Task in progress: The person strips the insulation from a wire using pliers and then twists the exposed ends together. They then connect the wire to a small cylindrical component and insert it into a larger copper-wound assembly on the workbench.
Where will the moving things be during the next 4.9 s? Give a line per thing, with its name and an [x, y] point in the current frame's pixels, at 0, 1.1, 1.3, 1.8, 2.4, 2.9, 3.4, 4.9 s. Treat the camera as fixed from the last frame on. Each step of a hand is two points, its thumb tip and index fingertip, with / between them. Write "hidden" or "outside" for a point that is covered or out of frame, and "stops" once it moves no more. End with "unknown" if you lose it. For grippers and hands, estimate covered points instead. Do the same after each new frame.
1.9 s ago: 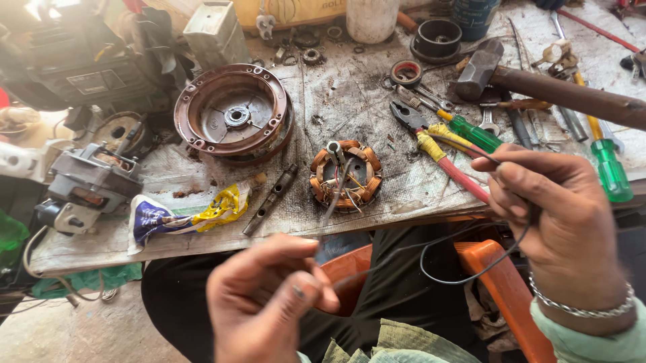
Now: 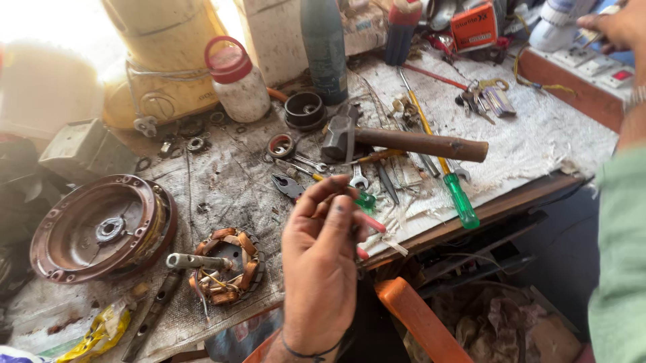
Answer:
copper-wound stator with metal shaft: [224, 266] [224, 266] [224, 266] [224, 266] [236, 259] [239, 259] [228, 259] [233, 262]
black cable with orange plug: hidden hidden hidden [412, 57] [398, 83] stops
left hand: [340, 200]/[344, 181] [436, 277]/[396, 221] [407, 262]/[382, 213] [257, 313]/[216, 258] [215, 260]/[204, 228] [239, 250]/[232, 225] [231, 265]/[223, 235] [234, 244]/[228, 218]

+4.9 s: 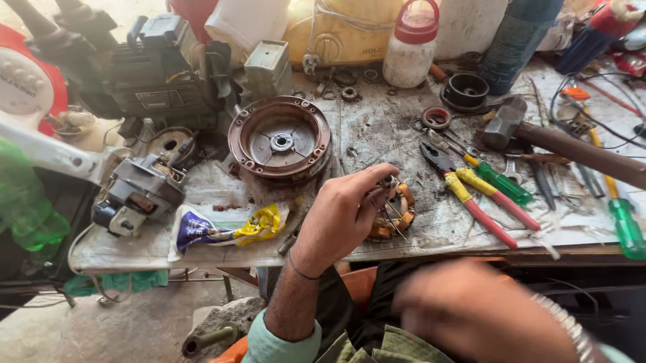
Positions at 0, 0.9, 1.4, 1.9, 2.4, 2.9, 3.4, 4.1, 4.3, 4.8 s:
copper-wound stator with metal shaft: [389, 209] [391, 206] [391, 201] [399, 200] [393, 200] [393, 199] [394, 199] [389, 204] stops
left hand: [387, 194]/[393, 169] [393, 204]/[388, 184] [389, 200]/[390, 177] [392, 187]/[399, 149] [398, 186]/[400, 152] [400, 188]/[404, 159] [404, 188]/[405, 163] [372, 212]/[397, 167] [372, 210]/[397, 167] [381, 199]/[397, 167]
right hand: [409, 322]/[395, 307] [409, 194]/[403, 179] [420, 206]/[416, 188] [415, 178]/[421, 167] [423, 164]/[421, 158] [430, 168]/[422, 159] [419, 170]/[423, 162] [417, 166]/[419, 160] [419, 170]/[422, 161] [420, 217]/[410, 198]

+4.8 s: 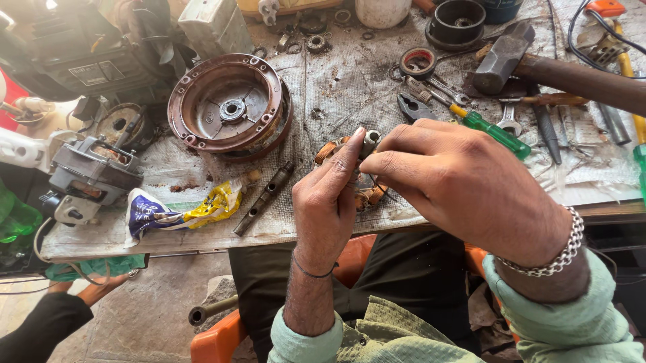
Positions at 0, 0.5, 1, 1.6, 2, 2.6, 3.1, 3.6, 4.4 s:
left hand: [350, 167]/[361, 129] [363, 158]/[363, 127] [372, 152]/[367, 132] [374, 163]/[372, 125] [361, 169]/[369, 126] [372, 158]/[368, 128] [377, 155]/[373, 137] [379, 155]/[371, 137] [362, 217]/[310, 129]
right hand: [387, 188]/[374, 166] [385, 163]/[388, 144] [404, 145]/[384, 128] [399, 126]/[402, 118] [408, 161]/[402, 141] [399, 145]/[404, 132] [382, 123]/[398, 121] [410, 103]/[427, 94] [383, 203]/[366, 139]

